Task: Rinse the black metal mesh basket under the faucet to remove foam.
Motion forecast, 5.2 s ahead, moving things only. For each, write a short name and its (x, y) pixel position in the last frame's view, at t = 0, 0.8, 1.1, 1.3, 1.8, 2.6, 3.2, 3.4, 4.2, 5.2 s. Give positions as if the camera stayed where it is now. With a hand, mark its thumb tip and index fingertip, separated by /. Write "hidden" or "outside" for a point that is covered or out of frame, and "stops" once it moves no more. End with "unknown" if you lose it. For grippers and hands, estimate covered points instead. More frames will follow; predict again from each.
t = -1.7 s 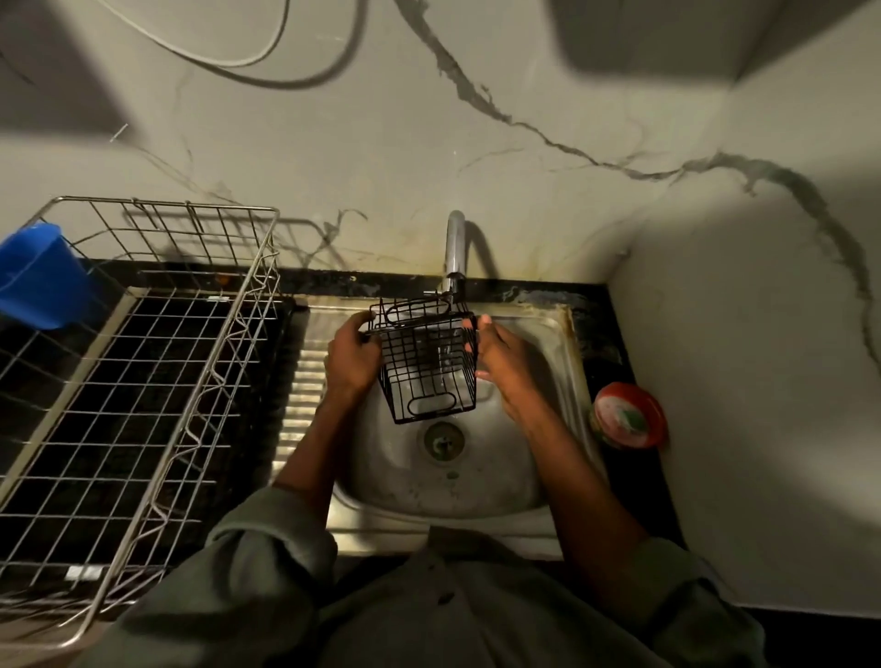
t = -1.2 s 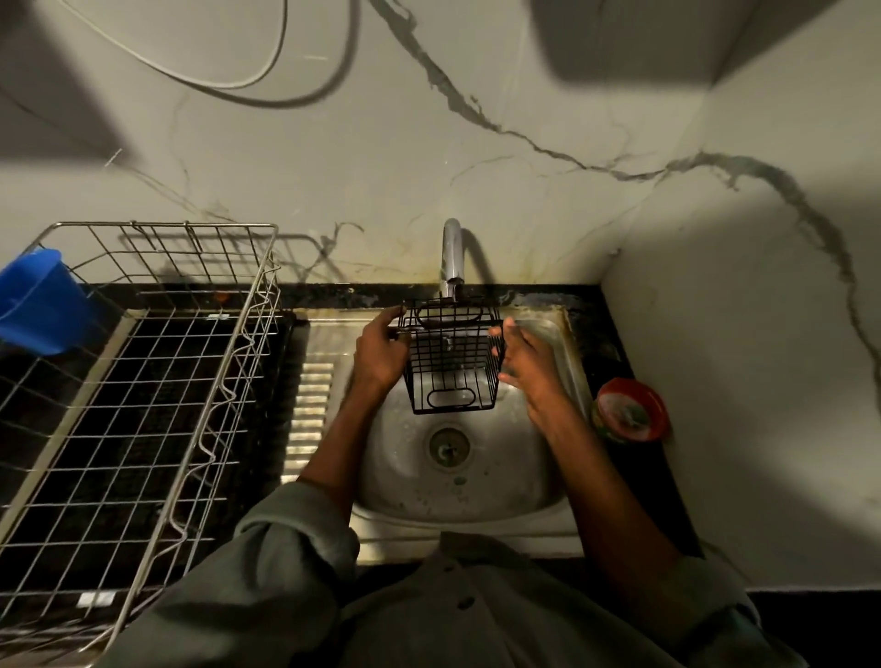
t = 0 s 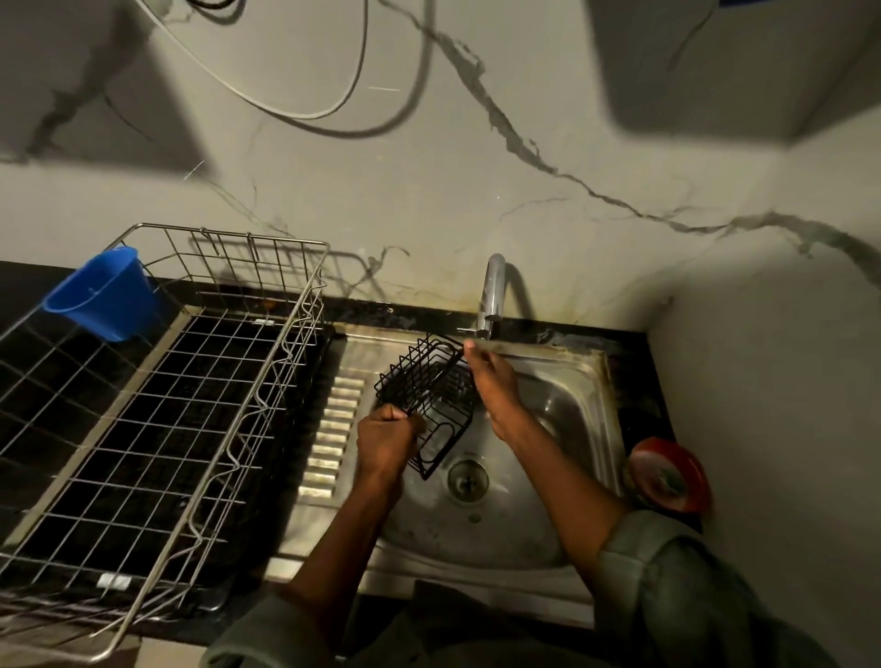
black wire mesh basket: (428, 401) (493, 426) (466, 411) (484, 409) (537, 411) (491, 408) (538, 407) (542, 405) (558, 394) (481, 384)
left hand: (423, 428)/(411, 429) (418, 451)/(427, 438) (417, 455)/(423, 453) (419, 438)/(425, 446) (463, 382)/(494, 404) (422, 389)/(439, 397) (464, 385)/(482, 382) (475, 381)/(490, 377) (483, 358)/(504, 370) (422, 387)/(450, 407)
right hand: (467, 341)/(462, 352) (522, 392)/(503, 388) (519, 387)/(497, 383) (548, 385)/(528, 383) (611, 400)/(587, 401) (566, 393)/(552, 391) (611, 388)/(603, 380) (617, 388)/(612, 380) (652, 384)/(636, 390) (542, 331)/(537, 349)

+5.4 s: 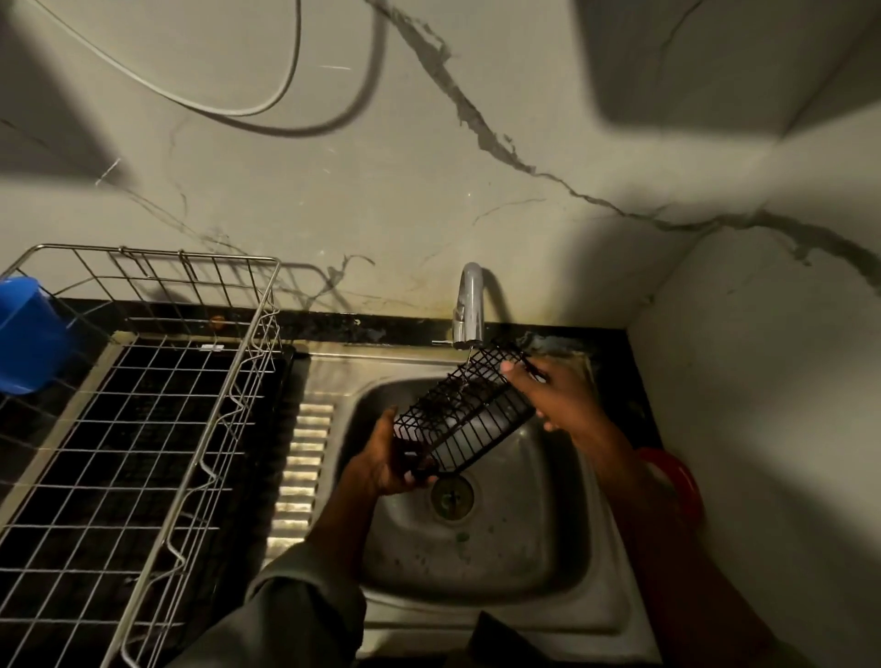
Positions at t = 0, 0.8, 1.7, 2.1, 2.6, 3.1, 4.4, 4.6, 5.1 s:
black wire mesh basket: (463, 412) (469, 408) (481, 401) (518, 400) (543, 422) (491, 434) (462, 416) (485, 413) (482, 431)
left hand: (393, 407)/(431, 446) (400, 403)/(413, 417) (414, 393)/(427, 401) (435, 374)/(443, 378) (468, 385)/(475, 373) (403, 399)/(439, 422) (409, 433)/(425, 439) (425, 435)/(428, 432) (424, 461)/(435, 445)
right hand: (504, 361)/(512, 365) (503, 350)/(507, 374) (515, 374)/(531, 365) (573, 368)/(578, 372) (651, 371)/(632, 397) (578, 377)/(566, 408) (510, 451)/(502, 443) (546, 456)/(546, 455) (515, 425)/(561, 371)

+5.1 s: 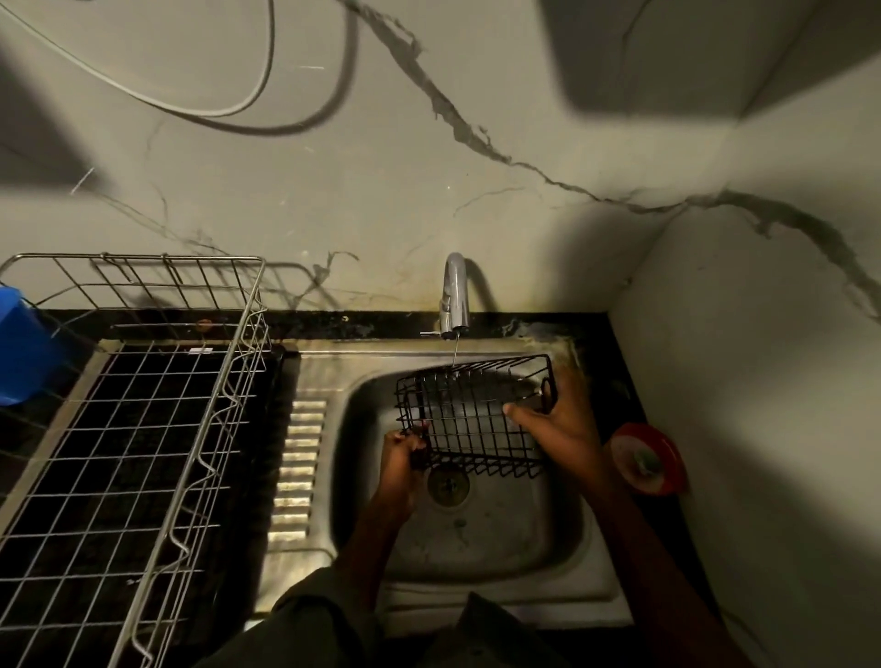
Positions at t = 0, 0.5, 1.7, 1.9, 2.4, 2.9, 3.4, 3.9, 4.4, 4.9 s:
black wire mesh basket: (474, 416) (506, 420) (449, 417) (446, 419) (440, 425) (445, 420) (482, 422) (492, 422) (511, 397) (450, 408)
left hand: (419, 449)/(429, 434) (419, 403)/(437, 410) (411, 431)/(420, 444) (413, 424)/(415, 440) (409, 430)/(410, 444) (427, 431)/(417, 437) (460, 425)/(425, 413) (409, 418)/(433, 431) (442, 365)/(460, 382) (387, 425)/(408, 423)
right hand: (504, 406)/(546, 353) (546, 445)/(569, 369) (457, 378)/(436, 337) (464, 340)/(452, 334) (446, 365)/(422, 360) (465, 368)/(479, 350) (536, 364)/(553, 383) (558, 427)/(561, 377) (545, 408)/(563, 345) (506, 401)/(485, 345)

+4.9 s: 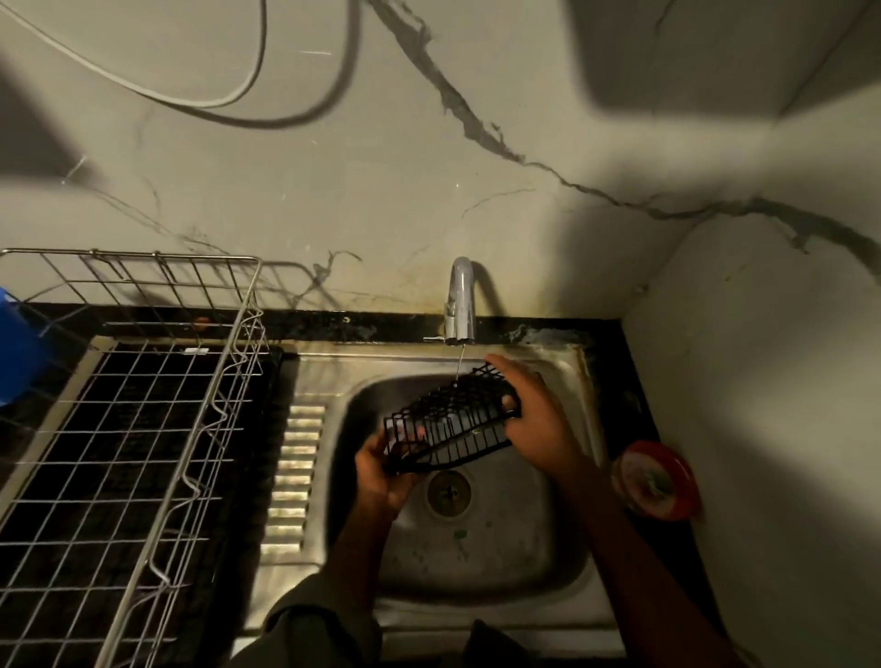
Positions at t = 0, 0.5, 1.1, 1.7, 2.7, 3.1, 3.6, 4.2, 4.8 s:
black wire mesh basket: (452, 420) (473, 412) (496, 413) (437, 427) (461, 430) (493, 445) (457, 424) (430, 404) (473, 440)
left hand: (386, 433)/(407, 432) (406, 403)/(427, 414) (410, 400)/(428, 396) (376, 453)/(387, 456) (395, 412)/(424, 425) (420, 439)/(437, 427) (391, 430)/(393, 420) (386, 429)/(391, 418) (400, 413)/(402, 395)
right hand: (511, 417)/(491, 358) (516, 411)/(524, 351) (573, 456)/(582, 381) (460, 421)/(487, 346) (524, 437)/(498, 384) (564, 415)/(575, 406) (514, 400)/(486, 370) (483, 396)/(466, 342) (551, 419)/(529, 431)

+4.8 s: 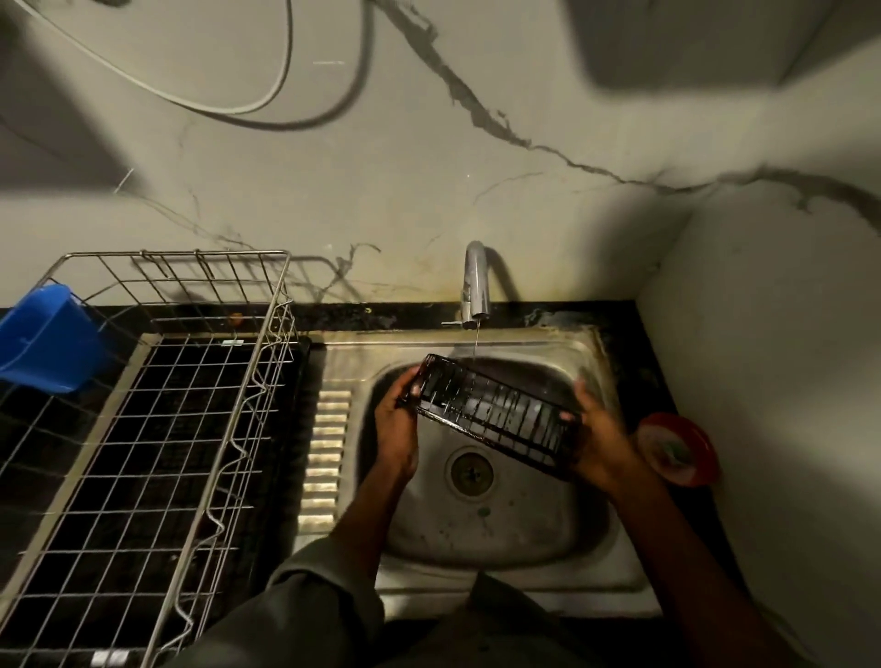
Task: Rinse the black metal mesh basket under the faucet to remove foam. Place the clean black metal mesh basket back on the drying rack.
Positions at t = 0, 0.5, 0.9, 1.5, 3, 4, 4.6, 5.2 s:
black wire mesh basket: (493, 415) (500, 451) (498, 435) (510, 412) (498, 429) (493, 434) (485, 448) (474, 452)
chrome faucet lever: (452, 324) (452, 324) (452, 324) (451, 323) (469, 318) stops
left hand: (422, 391)/(424, 375) (417, 412)/(434, 427) (423, 422)/(433, 423) (408, 298)/(439, 324) (427, 417)/(415, 406) (431, 406)/(417, 393) (420, 429)/(406, 420) (417, 445)/(405, 444)
right hand: (566, 390)/(546, 405) (558, 447)/(571, 441) (552, 428)/(561, 429) (547, 412)/(550, 404) (582, 443)/(607, 406) (587, 439)/(588, 418) (589, 454)/(569, 443) (581, 453)/(579, 447)

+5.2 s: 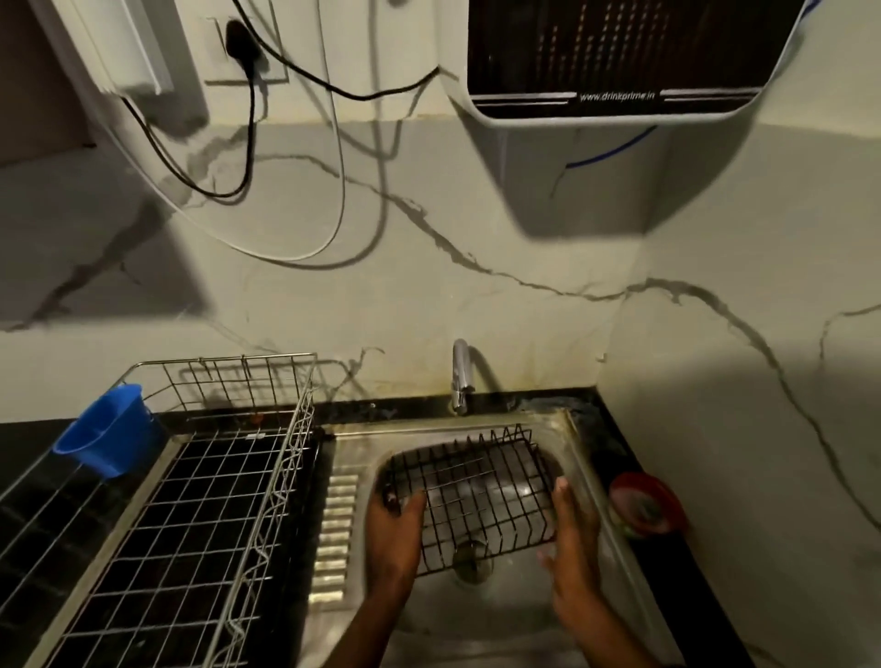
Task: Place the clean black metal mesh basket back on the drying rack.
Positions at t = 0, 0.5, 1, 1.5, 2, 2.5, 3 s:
black wire mesh basket: (471, 499) (504, 494) (480, 508) (464, 521) (429, 473) (205, 432) (166, 508)
left hand: (423, 494)/(412, 499) (424, 526)/(419, 536) (468, 490)/(440, 466) (458, 471)/(436, 473) (381, 421)/(387, 433) (163, 396)/(179, 396) (121, 479)/(127, 468)
right hand: (554, 484)/(558, 492) (536, 505)/(538, 502) (509, 507)/(526, 466) (501, 501)/(502, 492) (468, 439)/(479, 410) (241, 380)/(281, 360) (191, 486)/(230, 466)

